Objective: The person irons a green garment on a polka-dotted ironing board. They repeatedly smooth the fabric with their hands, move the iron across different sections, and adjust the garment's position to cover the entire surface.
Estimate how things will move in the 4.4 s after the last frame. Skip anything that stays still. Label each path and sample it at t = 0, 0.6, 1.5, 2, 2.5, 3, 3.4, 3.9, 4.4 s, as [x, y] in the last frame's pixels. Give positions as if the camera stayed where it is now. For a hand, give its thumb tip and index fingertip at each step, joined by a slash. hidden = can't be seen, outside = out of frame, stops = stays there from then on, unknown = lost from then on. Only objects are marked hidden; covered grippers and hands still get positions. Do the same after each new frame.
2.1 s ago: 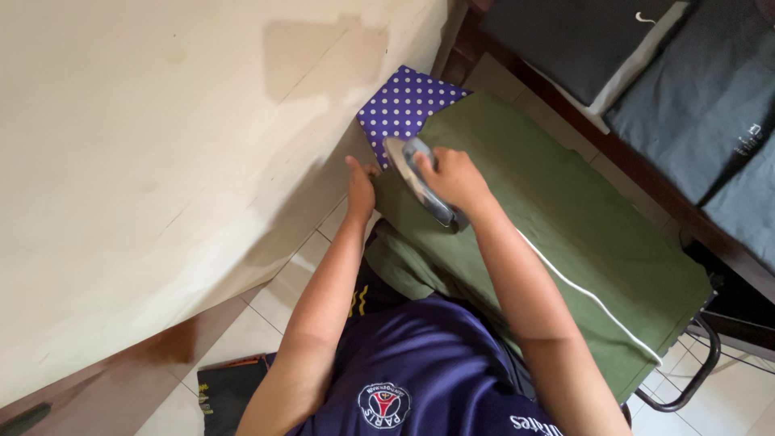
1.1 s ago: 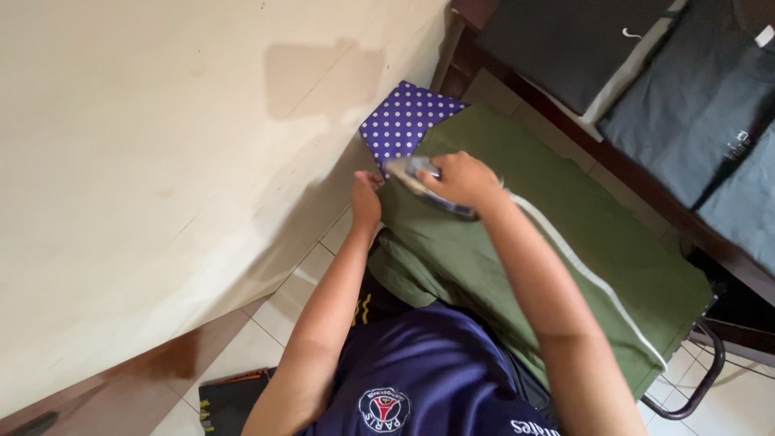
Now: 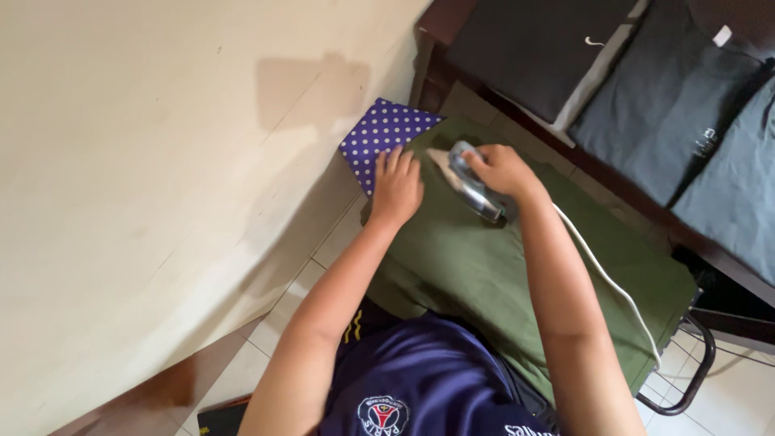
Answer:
light blue corded clothes iron: [470, 184] [462, 178] [474, 177] [467, 164] [504, 180] [466, 187] [444, 193] [446, 201] [412, 223]
left hand: [416, 182]/[413, 163] [422, 164]/[417, 138] [431, 164]/[417, 131] [434, 166]/[419, 129] [435, 164]/[425, 134] [411, 161]/[411, 134] [395, 165]/[404, 138] [393, 162]/[411, 142] [392, 164]/[409, 147]
right hand: [468, 152]/[476, 160] [462, 143]/[471, 151] [471, 149]/[478, 148] [467, 132]/[474, 140] [516, 136]/[514, 161] [465, 159]/[472, 170] [445, 167]/[451, 166] [440, 178]/[448, 181] [399, 199]/[414, 207]

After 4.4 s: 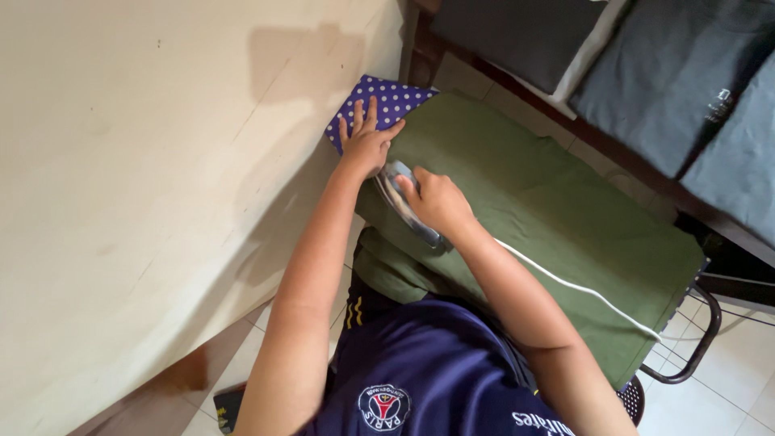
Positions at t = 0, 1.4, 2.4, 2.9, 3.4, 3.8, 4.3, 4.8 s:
light blue corded clothes iron: [412, 206] [437, 228] [460, 230] [464, 203] [486, 188] [495, 174] [497, 159] [504, 162]
left hand: [386, 144]/[403, 124] [413, 162]/[427, 156] [413, 191]/[436, 168] [425, 198]/[424, 148] [437, 195]/[426, 147] [463, 151]/[455, 109] stops
right hand: [397, 182]/[412, 189] [408, 243]/[421, 234] [436, 230]/[445, 227] [449, 186]/[459, 188] [481, 164]/[491, 167] [496, 147]/[502, 155] [501, 122]/[508, 135] [506, 130]/[516, 142]

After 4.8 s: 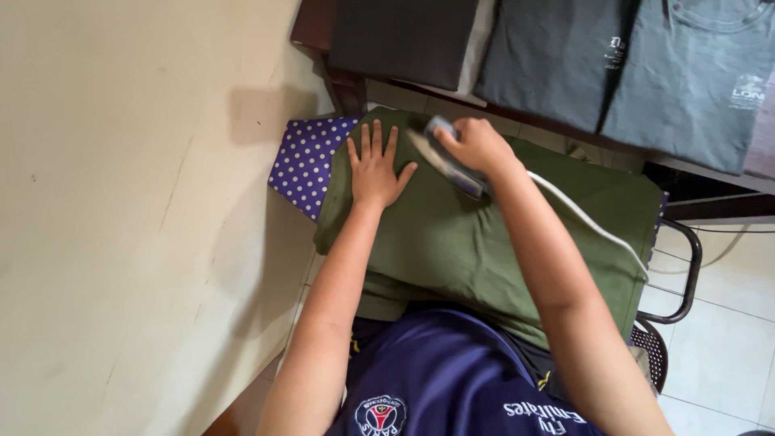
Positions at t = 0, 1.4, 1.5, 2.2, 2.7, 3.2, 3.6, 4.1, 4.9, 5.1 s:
light blue corded clothes iron: [453, 159] [494, 163] [491, 166] [495, 194] [477, 220] [482, 203] [477, 241] [468, 263] [449, 265] [451, 280]
left hand: [415, 164]/[392, 126] [441, 190]/[433, 158] [440, 190]/[432, 157] [432, 186]/[433, 158] [427, 182]/[429, 159] [434, 184]/[432, 163] [433, 184]/[433, 166] [431, 223]/[427, 190] [400, 239]/[407, 209] [401, 236]/[406, 207]
right hand: [442, 129]/[458, 136] [489, 130]/[501, 137] [483, 135]/[494, 142] [488, 167]/[491, 178] [461, 213]/[472, 207] [475, 180]/[483, 189] [463, 231]/[476, 237] [455, 270]/[470, 263] [422, 270]/[441, 269] [428, 296]/[444, 288]

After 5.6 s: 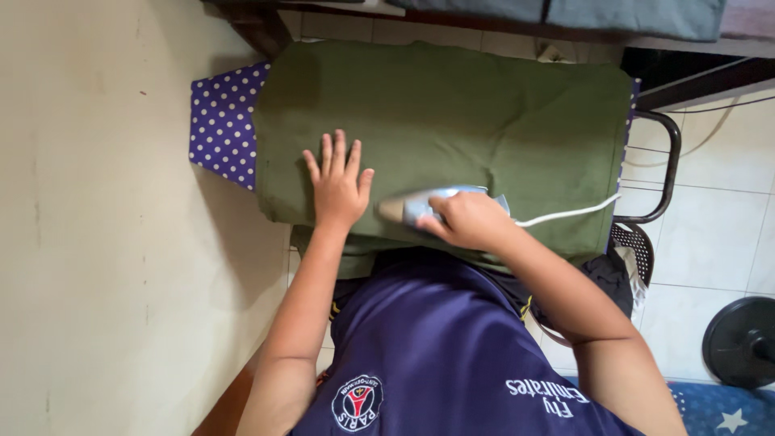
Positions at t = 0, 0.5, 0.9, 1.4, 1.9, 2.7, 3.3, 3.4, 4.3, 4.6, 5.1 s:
light blue corded clothes iron: [443, 211] [458, 224] [447, 194] [444, 167] [467, 132] [500, 116] [474, 96] [468, 92] [496, 99] [549, 96] [500, 149]
left hand: [373, 171]/[361, 141] [406, 184]/[402, 151] [399, 183]/[393, 141] [415, 177]/[385, 132] [410, 156]/[383, 115] [402, 92]/[384, 54] [401, 92]/[383, 53] [401, 91]/[383, 53] [403, 93]/[386, 52] [403, 93]/[386, 52] [427, 122]/[412, 84]
right hand: [417, 226]/[437, 217] [439, 248]/[460, 237] [419, 181]/[439, 183] [421, 152]/[438, 152] [456, 121]/[468, 122] [494, 78]/[506, 88] [463, 59]/[479, 73] [456, 66]/[473, 77] [491, 55]/[508, 75] [550, 62]/[564, 79] [484, 139]/[495, 133]

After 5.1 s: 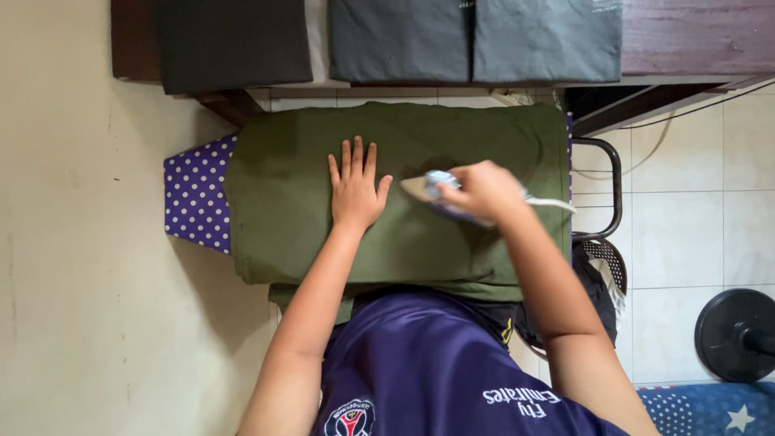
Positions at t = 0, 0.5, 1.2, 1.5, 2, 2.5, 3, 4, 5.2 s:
light blue corded clothes iron: [458, 196] [484, 175] [443, 166] [431, 160] [416, 139] [434, 155] [475, 164] [450, 232] [426, 270]
left hand: [390, 177]/[372, 145] [391, 176]/[372, 143] [387, 157]/[367, 123] [387, 156]/[365, 120] [383, 153]/[357, 118] [387, 155]/[367, 118] [387, 158]/[365, 126] [386, 208]/[383, 178] [369, 260]/[381, 221]
right hand: [441, 190]/[451, 182] [476, 157]/[491, 164] [434, 147]/[446, 146] [419, 139]/[435, 142] [398, 113]/[417, 121] [421, 125]/[438, 135] [461, 146]/[478, 146] [437, 238]/[455, 239] [413, 303]/[427, 286]

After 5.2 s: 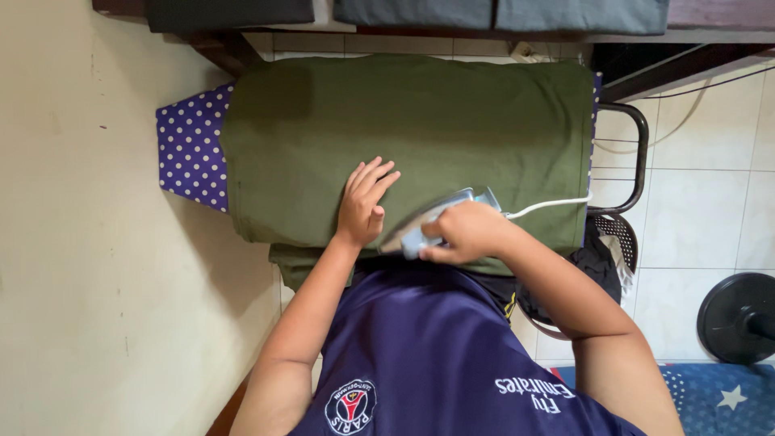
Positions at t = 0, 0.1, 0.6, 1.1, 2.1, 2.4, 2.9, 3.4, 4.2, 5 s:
light blue corded clothes iron: [441, 224] [443, 211] [481, 211] [490, 212] [486, 128] [484, 107] [475, 96] [539, 116] [505, 91] [514, 106]
left hand: [385, 208]/[397, 173] [388, 209]/[399, 170] [415, 203]/[408, 159] [440, 184]/[429, 141] [436, 121]/[422, 82] [437, 121]/[422, 80] [437, 121]/[416, 76] [439, 121]/[423, 76] [451, 92]/[438, 51] [452, 90]/[439, 46]
right hand: [426, 257]/[441, 241] [419, 219]/[437, 211] [462, 230]/[476, 222] [480, 229]/[485, 215] [482, 105]/[496, 119] [484, 70]/[497, 87] [467, 52]/[482, 72] [544, 76]/[552, 95] [498, 52]/[515, 75] [521, 66]/[530, 86]

